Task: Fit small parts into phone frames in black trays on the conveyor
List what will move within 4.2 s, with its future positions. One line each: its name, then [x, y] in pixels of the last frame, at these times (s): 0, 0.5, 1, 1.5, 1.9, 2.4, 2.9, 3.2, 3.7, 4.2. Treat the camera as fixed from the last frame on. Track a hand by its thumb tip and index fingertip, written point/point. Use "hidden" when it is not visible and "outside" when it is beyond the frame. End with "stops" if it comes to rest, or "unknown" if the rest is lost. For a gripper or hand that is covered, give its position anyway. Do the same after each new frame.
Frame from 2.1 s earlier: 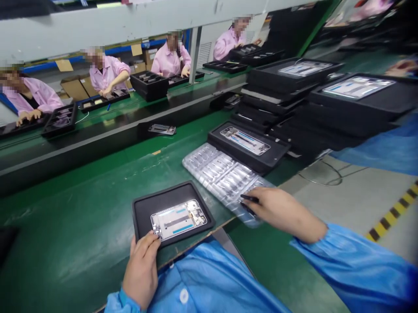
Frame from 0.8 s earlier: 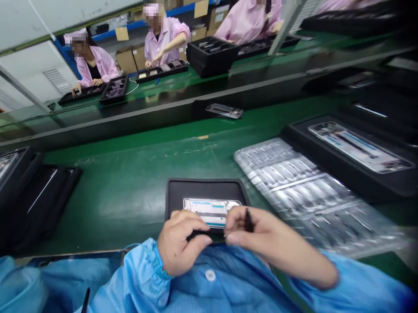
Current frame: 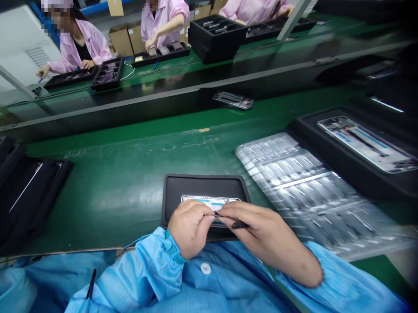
black tweezers: [238, 224] [223, 212] [219, 209] [219, 210] [220, 209] [221, 213] [280, 196] [246, 203] [242, 204] [234, 199]
left hand: [211, 215]/[215, 215] [207, 210]/[205, 197] stops
right hand: [228, 217]/[215, 215] [231, 206]/[220, 203] [223, 202]/[215, 200] [222, 203]/[215, 202] [219, 202]/[215, 199] [223, 207]/[215, 200] [254, 193]/[240, 188] [225, 202]/[225, 196] [224, 202]/[224, 200] [221, 198]/[220, 197]

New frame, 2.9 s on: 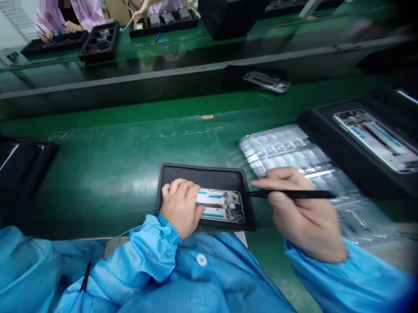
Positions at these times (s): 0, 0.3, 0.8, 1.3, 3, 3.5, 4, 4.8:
black tweezers: [291, 194] [247, 198] [243, 199] [235, 193] hidden hidden outside [338, 203]
black tray with phone frame: [206, 197] [205, 197] [205, 197] [205, 197] hidden [194, 75] [226, 75] [226, 75]
black tray with phone frame: hidden hidden hidden hidden [102, 151] [105, 145] [168, 167] [209, 201]
left hand: [203, 207]/[201, 189] [203, 206]/[201, 189] [202, 205]/[201, 189] [202, 206]/[201, 189] [128, 192]/[129, 185] [116, 166]/[113, 163] [154, 199]/[153, 194] [179, 223]/[184, 223]
right hand: [260, 189]/[245, 182] [225, 196]/[225, 189] [223, 196]/[223, 193] [221, 192]/[220, 191] unknown

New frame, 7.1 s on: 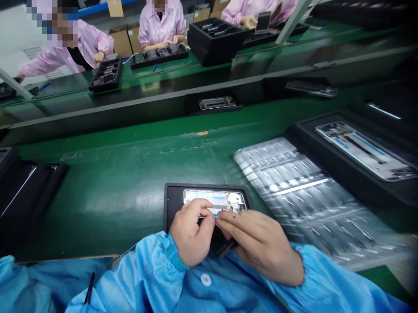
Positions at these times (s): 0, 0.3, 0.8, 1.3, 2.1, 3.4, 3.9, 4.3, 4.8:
black tweezers: [227, 249] [227, 199] [218, 210] [219, 212] [220, 218] [238, 205] [238, 206] [257, 221] hidden
black tray with phone frame: [208, 216] [214, 219] [208, 222] [208, 221] [207, 221] [210, 222] [209, 223] [211, 223] [199, 167]
left hand: [208, 215]/[213, 205] [203, 217]/[200, 196] [201, 224]/[199, 202] [201, 222]/[199, 202] [201, 222]/[199, 201] [201, 223]/[198, 202] [201, 223]/[198, 202] [189, 213]/[189, 201] [118, 191]/[111, 186]
right hand: [232, 229]/[217, 222] [232, 199]/[222, 198] [225, 203]/[215, 201] [220, 204]/[214, 201] [224, 210]/[215, 203] [223, 203]/[222, 200] [223, 204]/[223, 201] [234, 216]/[230, 212] unknown

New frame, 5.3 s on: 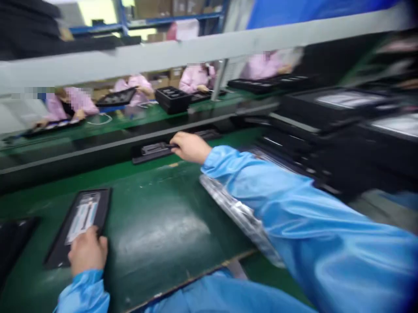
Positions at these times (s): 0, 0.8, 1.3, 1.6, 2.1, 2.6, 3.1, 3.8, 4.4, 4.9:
black tweezers: hidden [267, 226] [287, 230] [299, 233] [308, 219] [321, 218] [287, 214] [218, 257] [198, 246] [204, 241]
black tray with phone frame: [154, 151] [177, 152] stops
black tray with phone frame: [80, 226] [188, 236] [189, 233] [189, 231] [187, 232] [185, 231] [187, 231] [183, 231] [183, 231] [186, 235]
left hand: [103, 234]/[103, 227] [196, 281]/[196, 273] [178, 260]/[179, 252] [170, 253]/[177, 247] [169, 254]/[176, 248] [168, 252]/[172, 248] [169, 252]/[174, 249] [208, 257]/[199, 243] [188, 251]/[187, 248] [186, 266]/[181, 237]
right hand: [177, 151]/[176, 145] [272, 233]/[272, 231] unknown

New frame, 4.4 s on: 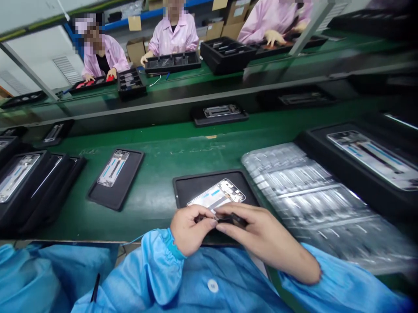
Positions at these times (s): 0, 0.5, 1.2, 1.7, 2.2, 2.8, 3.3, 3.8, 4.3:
black tweezers: [231, 219] [237, 216] [221, 224] [223, 219] [216, 229] [225, 225] [234, 220] [232, 218] [230, 218]
black tray with phone frame: [213, 202] [214, 206] [208, 215] stops
left hand: [216, 220]/[214, 217] [207, 231]/[206, 206] [187, 233]/[198, 217] [187, 234]/[198, 217] [186, 233]/[198, 217] stops
right hand: [221, 221]/[215, 212] [233, 208]/[221, 207] [223, 216]/[213, 213] [224, 215]/[213, 213] [220, 223]/[211, 213] [222, 224]/[210, 214] [223, 219]/[220, 213] [220, 216]/[218, 213] [219, 215]/[217, 212]

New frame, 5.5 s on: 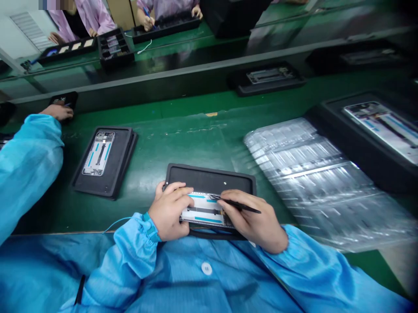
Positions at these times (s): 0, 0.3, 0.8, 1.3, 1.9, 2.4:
black tweezers: [236, 204] [229, 208] [237, 203] [236, 199] [256, 214] hidden
left hand: [183, 220]/[194, 207] [183, 220]/[193, 207] [183, 220]/[193, 207] [183, 220]/[193, 208] [184, 220]/[193, 207] [123, 181]/[117, 174]
right hand: [220, 202]/[218, 198] [215, 203]/[214, 199] [220, 200]/[220, 197] [219, 198]/[219, 196] [233, 208]/[230, 206] unknown

